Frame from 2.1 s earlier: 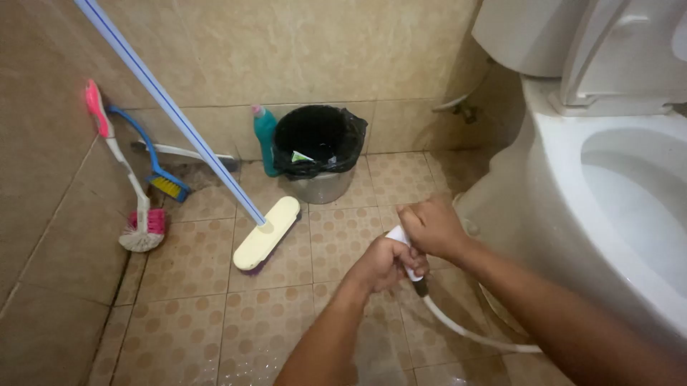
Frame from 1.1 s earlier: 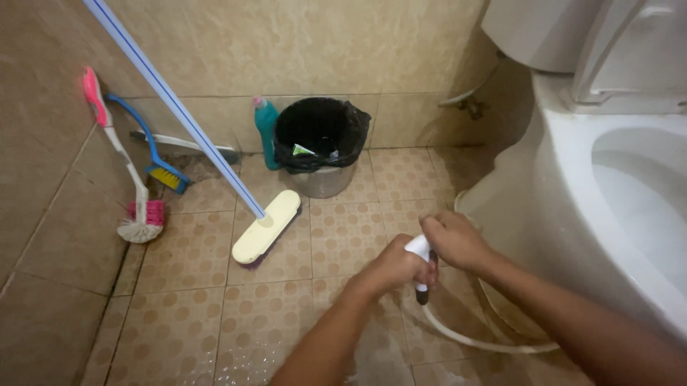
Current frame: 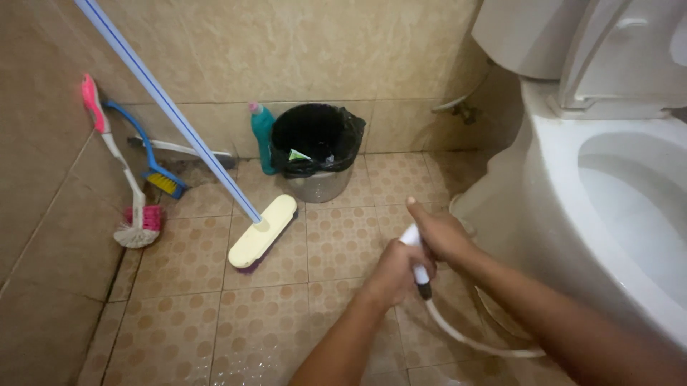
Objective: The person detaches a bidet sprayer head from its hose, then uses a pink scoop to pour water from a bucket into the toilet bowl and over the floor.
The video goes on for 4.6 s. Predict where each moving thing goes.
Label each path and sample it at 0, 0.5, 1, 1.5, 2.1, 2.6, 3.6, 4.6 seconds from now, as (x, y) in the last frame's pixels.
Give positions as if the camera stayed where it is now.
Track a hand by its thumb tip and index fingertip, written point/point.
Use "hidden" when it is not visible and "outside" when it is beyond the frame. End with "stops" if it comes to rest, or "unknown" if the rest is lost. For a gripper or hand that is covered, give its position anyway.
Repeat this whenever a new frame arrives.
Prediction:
white bidet sprayer head: (414, 249) (419, 218) (387, 270) (385, 278) (383, 291) (406, 251) (426, 195) (433, 178)
white bidet hose: (470, 342) hidden hidden hidden hidden hidden (509, 313) (498, 306)
left hand: (431, 256)/(437, 251) (407, 219)/(428, 219) (380, 216)/(403, 221) (379, 213)/(391, 222) (375, 215)/(384, 221) (384, 202)/(387, 219) (369, 235)/(357, 226) (362, 228)/(354, 220)
right hand: (415, 203)/(418, 241) (401, 216)/(420, 234) (387, 295)/(387, 275) (386, 301)/(393, 292) (386, 320)/(388, 304) (396, 272)/(403, 260) (416, 209)/(428, 203) (427, 185)/(445, 209)

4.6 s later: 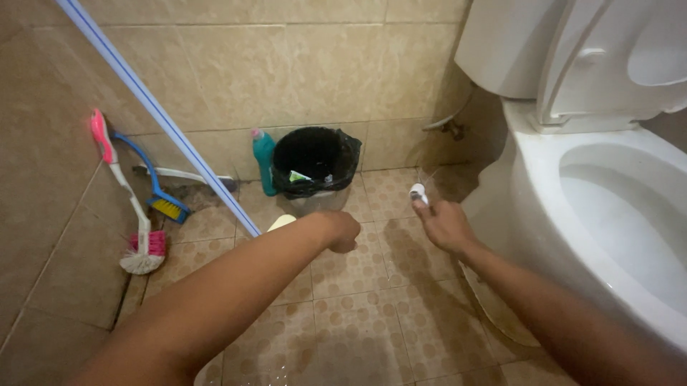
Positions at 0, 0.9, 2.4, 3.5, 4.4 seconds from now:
white bidet sprayer head: (420, 196) (457, 183) (418, 211) (408, 234) (404, 234)
white bidet hose: (489, 318) (494, 301) (487, 310) hidden hidden
left hand: (354, 247)/(346, 240) (349, 242)/(341, 236) (406, 187)/(410, 189) (403, 209)/(393, 216) (400, 211)/(399, 223)
right hand: (414, 203)/(433, 225) (468, 177)/(453, 193) (424, 216)/(413, 217) (407, 242)/(400, 231) (401, 241)/(395, 237)

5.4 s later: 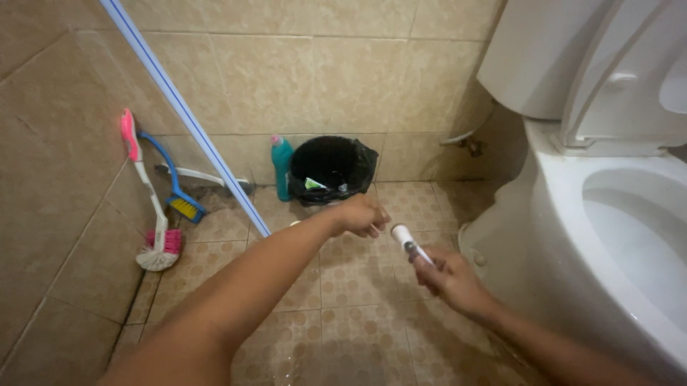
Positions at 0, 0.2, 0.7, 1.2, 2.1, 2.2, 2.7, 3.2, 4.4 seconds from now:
white bidet sprayer head: (410, 246) (432, 209) (467, 196) (451, 208) (433, 220) (434, 221) (433, 224) (417, 248) (413, 260)
white bidet hose: hidden (497, 339) (504, 335) (497, 340) (496, 335) (497, 336) (497, 339) (488, 327) hidden
left hand: (381, 219)/(387, 222) (371, 200)/(376, 202) (356, 185)/(359, 191) (351, 208)/(350, 212) (349, 210)/(341, 219) (347, 209)/(340, 220) (367, 221)/(364, 223) (420, 216)/(414, 240) (432, 244)/(407, 260)
right hand: (417, 263)/(410, 267) (441, 223)/(430, 232) (481, 196)/(458, 209) (466, 202)/(444, 226) (450, 212)/(433, 241) (450, 212)/(433, 242) (449, 214)/(434, 246) (418, 236)/(407, 255) (416, 281)/(415, 281)

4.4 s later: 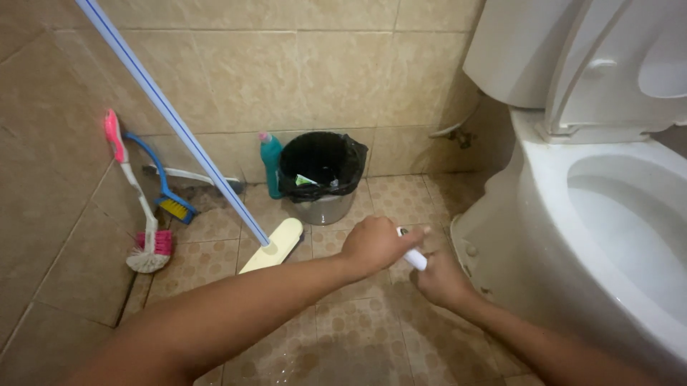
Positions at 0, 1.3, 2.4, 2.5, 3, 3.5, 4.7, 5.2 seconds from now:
white bidet sprayer head: (410, 252) (401, 264) (406, 227) (406, 231) (406, 233) (403, 235) (401, 241) (401, 250)
left hand: (427, 235)/(403, 252) (403, 248)/(396, 257) (402, 220)/(398, 221) (403, 214)/(397, 214) (415, 221)/(401, 221) (401, 215)/(402, 200) (411, 215)/(394, 207) (386, 258)/(396, 242)
right hand: (414, 273)/(414, 274) (418, 290)/(425, 291) (418, 256)/(426, 259) (418, 257)/(424, 259) (414, 261)/(422, 267) (407, 260)/(412, 262) (406, 259)/(412, 265) (408, 274)/(420, 279)

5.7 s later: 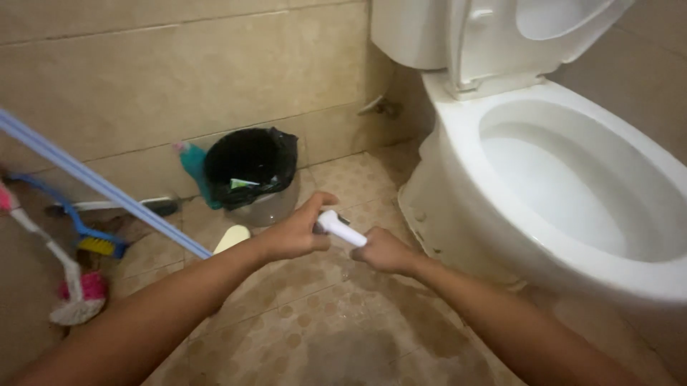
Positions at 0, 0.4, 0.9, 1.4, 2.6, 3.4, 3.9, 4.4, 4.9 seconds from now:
white bidet sprayer head: (339, 227) (350, 226) (352, 227) (334, 212) (302, 202) (323, 211) (346, 303) (435, 316) (433, 313)
white bidet hose: hidden hidden hidden hidden (449, 299) (456, 306) (468, 311) (473, 319) (468, 312)
left hand: (331, 241)/(339, 201) (348, 202)/(340, 220) (340, 237)/(343, 215) (325, 198)/(325, 214) (298, 177)/(281, 215) (316, 186)/(311, 217) (352, 287)/(353, 290) (426, 298)/(427, 288) (422, 295)/(419, 282)
right hand: (354, 254)/(365, 257) (363, 248)/(372, 253) (363, 247)/(374, 251) (360, 233)/(375, 245) (398, 233)/(392, 243) (385, 273)/(394, 258) (385, 265)/(397, 258) (389, 267)/(389, 251) (397, 276)/(392, 270)

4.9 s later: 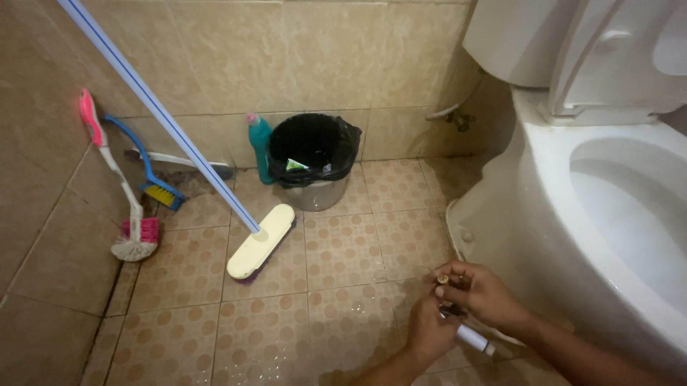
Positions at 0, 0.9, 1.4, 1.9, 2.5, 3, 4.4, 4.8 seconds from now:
white bidet sprayer head: (468, 335) (459, 332) (434, 342) (344, 258) (300, 270) (334, 245) (359, 232) (365, 232)
white bidet hose: (511, 341) (496, 343) (496, 353) (583, 356) (591, 350) hidden hidden hidden
left hand: (459, 313)/(457, 299) (454, 309)/(449, 294) (440, 322)/(439, 309) (350, 246)/(336, 251) (313, 255)/(291, 257) (345, 228)/(324, 233) (365, 216)/(354, 228) (369, 215)/(359, 226)
right hand: (437, 290)/(432, 283) (436, 270)/(420, 281) (422, 275)/(421, 293) (442, 311)/(441, 322) (442, 274)/(444, 295) (452, 258)/(457, 282) (455, 231)/(461, 251) (462, 231)/(464, 253)

